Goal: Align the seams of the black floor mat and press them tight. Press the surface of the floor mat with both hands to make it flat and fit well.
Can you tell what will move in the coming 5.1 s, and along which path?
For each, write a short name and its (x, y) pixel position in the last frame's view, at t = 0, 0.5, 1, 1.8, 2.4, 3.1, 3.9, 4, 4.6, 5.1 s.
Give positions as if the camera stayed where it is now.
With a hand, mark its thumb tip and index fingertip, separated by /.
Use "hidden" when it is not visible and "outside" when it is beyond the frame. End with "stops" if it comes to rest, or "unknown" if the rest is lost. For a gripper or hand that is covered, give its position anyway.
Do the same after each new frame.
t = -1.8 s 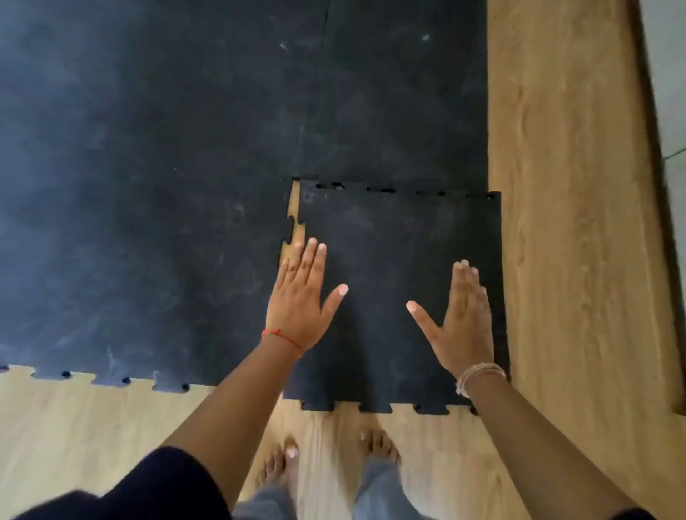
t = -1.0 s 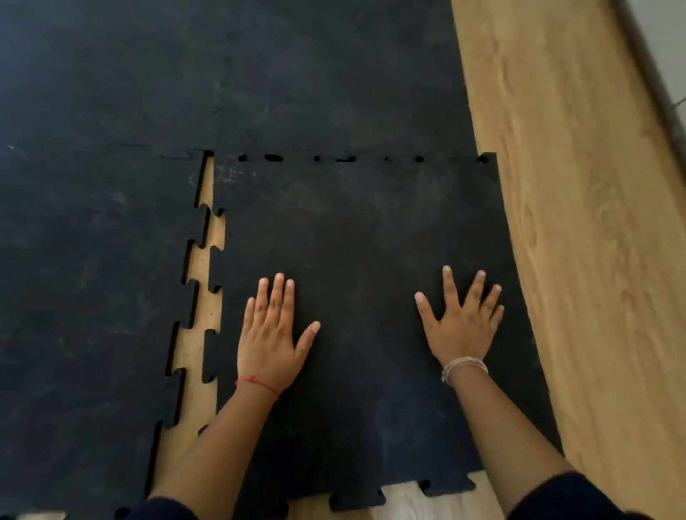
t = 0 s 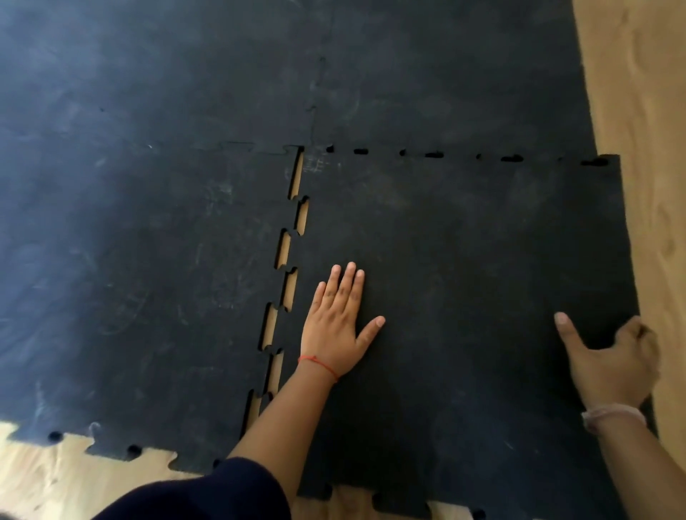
black interlocking floor mat tile: (456, 318) (456, 312) (447, 298) (426, 295) (399, 294) (399, 296) (412, 307) (411, 303) (405, 295) (407, 284)
left hand: (381, 314)/(356, 267) (347, 286)/(303, 252) (346, 295)/(303, 275) (353, 299)/(295, 254) (298, 335)/(245, 325) (307, 379)/(264, 380) (323, 362)/(284, 341) (323, 363)/(284, 342) (287, 384)/(243, 387) (317, 325)/(286, 303)
right hand: (562, 315)/(644, 317) (410, 255)/(453, 212) (295, 182)/(291, 161) (300, 164)/(296, 134) (285, 215)/(277, 190) (278, 272)/(277, 249) (282, 338)/(264, 313) (282, 339)/(264, 315) (267, 273)/(296, 226) (284, 247)/(284, 212)

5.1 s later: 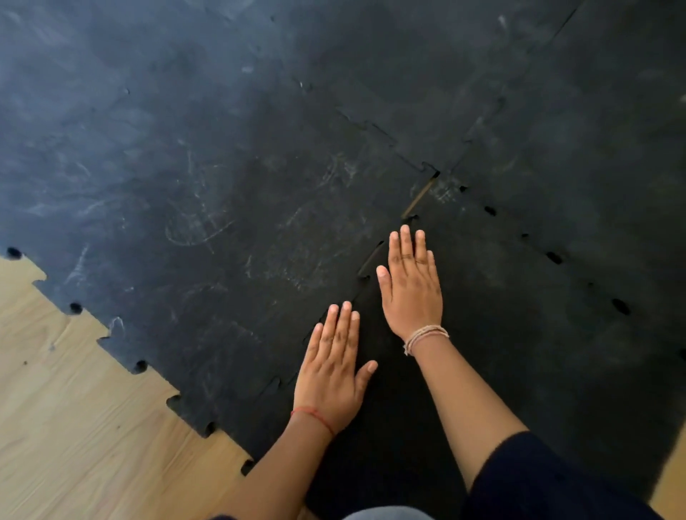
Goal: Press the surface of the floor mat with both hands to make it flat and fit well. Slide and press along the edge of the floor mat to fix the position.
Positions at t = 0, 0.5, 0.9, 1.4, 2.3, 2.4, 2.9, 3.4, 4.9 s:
black interlocking floor mat tile: (480, 372) (470, 366) (464, 364) (468, 360) (491, 371) (484, 371) (460, 357) (444, 335) (443, 362)
left hand: (373, 354)/(350, 313) (368, 349)/(347, 310) (374, 349)/(358, 307) (408, 288)/(389, 250) (414, 282)/(397, 245) (414, 280)/(397, 244) (528, 258)/(523, 217) (532, 265)/(524, 222) (560, 341)/(558, 295)
right hand: (383, 264)/(399, 231) (378, 258)/(401, 228) (401, 254)/(439, 225) (425, 203)/(449, 172) (457, 234)/(505, 224) (458, 235)/(506, 226) (521, 265)/(559, 257) (595, 316)/(647, 315) (611, 392)/(677, 403)

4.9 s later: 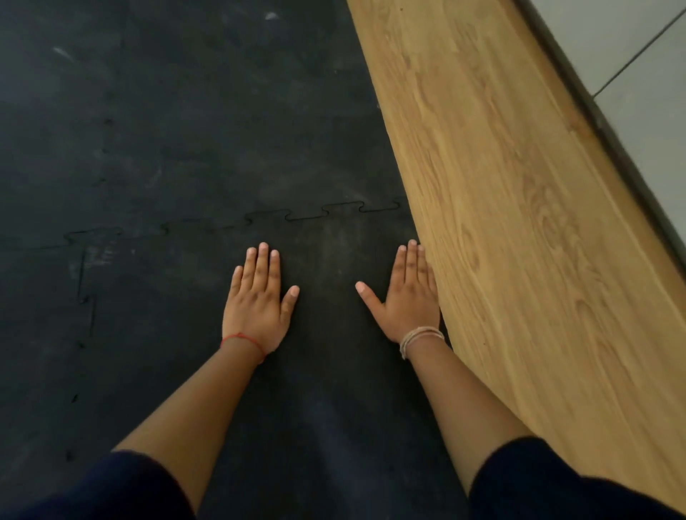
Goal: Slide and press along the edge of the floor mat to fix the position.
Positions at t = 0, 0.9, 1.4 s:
left hand: (295, 283)/(269, 247) (272, 467)/(232, 416) outside/(90, 513)
right hand: (362, 282)/(409, 245) (372, 449)/(418, 392) (211, 512)/(244, 422)

